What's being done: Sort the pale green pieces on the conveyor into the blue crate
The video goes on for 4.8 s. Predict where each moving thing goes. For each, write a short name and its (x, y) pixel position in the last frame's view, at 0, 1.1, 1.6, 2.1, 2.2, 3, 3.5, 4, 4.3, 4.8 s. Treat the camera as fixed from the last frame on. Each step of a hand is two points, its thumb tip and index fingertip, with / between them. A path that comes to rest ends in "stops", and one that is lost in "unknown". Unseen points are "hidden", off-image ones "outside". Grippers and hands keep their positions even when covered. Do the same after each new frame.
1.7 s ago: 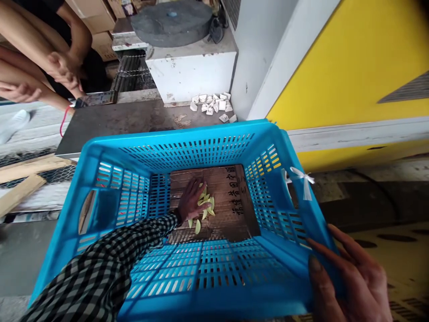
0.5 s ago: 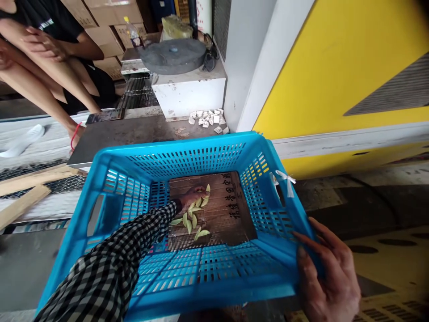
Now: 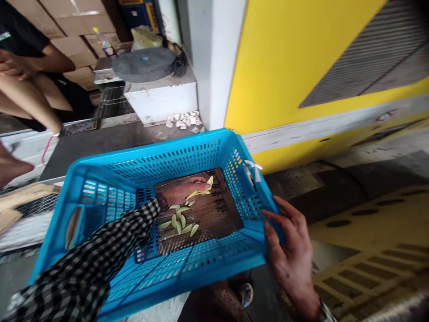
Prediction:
bunch of pale green pieces: (200, 190) hidden outside outside outside outside outside outside outside outside

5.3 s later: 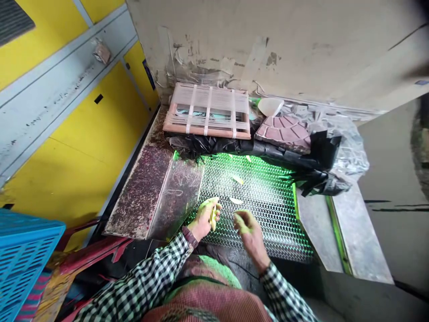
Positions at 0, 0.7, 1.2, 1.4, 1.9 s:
bunch of pale green pieces: (213, 214) (226, 212) (217, 203) (210, 204) hidden
left hand: (220, 200)/(219, 200) (230, 206)/(230, 212) (219, 202)/(216, 196) (214, 200)/(214, 198) (215, 204)/(216, 196)
right hand: (235, 215)/(232, 216) (235, 212)/(235, 219) (246, 216)/(243, 218) (241, 223)/(242, 233) (213, 210)/(214, 217)

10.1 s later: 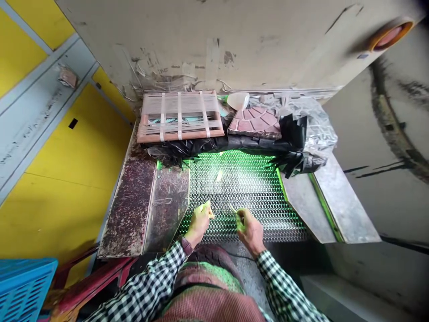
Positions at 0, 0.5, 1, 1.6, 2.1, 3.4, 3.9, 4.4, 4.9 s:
bunch of pale green pieces: (208, 211) (212, 214) (206, 215) (206, 215) (208, 218) (208, 221) (211, 218) (209, 212) (203, 209)
left hand: (212, 200)/(211, 213) (217, 204)/(215, 216) (211, 207)/(210, 218) (210, 204)/(211, 216) (213, 203)/(211, 214) (214, 221)/(213, 222) (213, 208)/(216, 213) (208, 200)/(208, 197) (202, 198)/(203, 196)
right hand: (236, 213)/(237, 217) (228, 206)/(229, 208) (225, 184)/(227, 184) (230, 187)/(230, 189) (228, 210)/(228, 213) (229, 189)/(227, 188) (234, 199)/(234, 202) (215, 218)/(217, 224) (232, 209)/(233, 213)

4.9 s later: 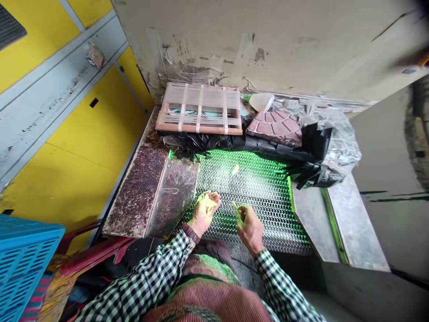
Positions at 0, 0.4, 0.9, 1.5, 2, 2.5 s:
bunch of pale green pieces: (208, 205) (218, 209) (218, 211) (217, 214) (212, 209) (209, 210)
left hand: (209, 194)/(209, 192) (219, 200)/(219, 194) (221, 201)/(223, 196) (222, 207)/(220, 202) (216, 213)/(214, 201) (215, 210)/(214, 198)
right hand: (237, 210)/(237, 213) (227, 206)/(226, 212) (226, 209)/(227, 215) (232, 207)/(232, 214) (225, 206)/(225, 213) (218, 212)/(220, 217)

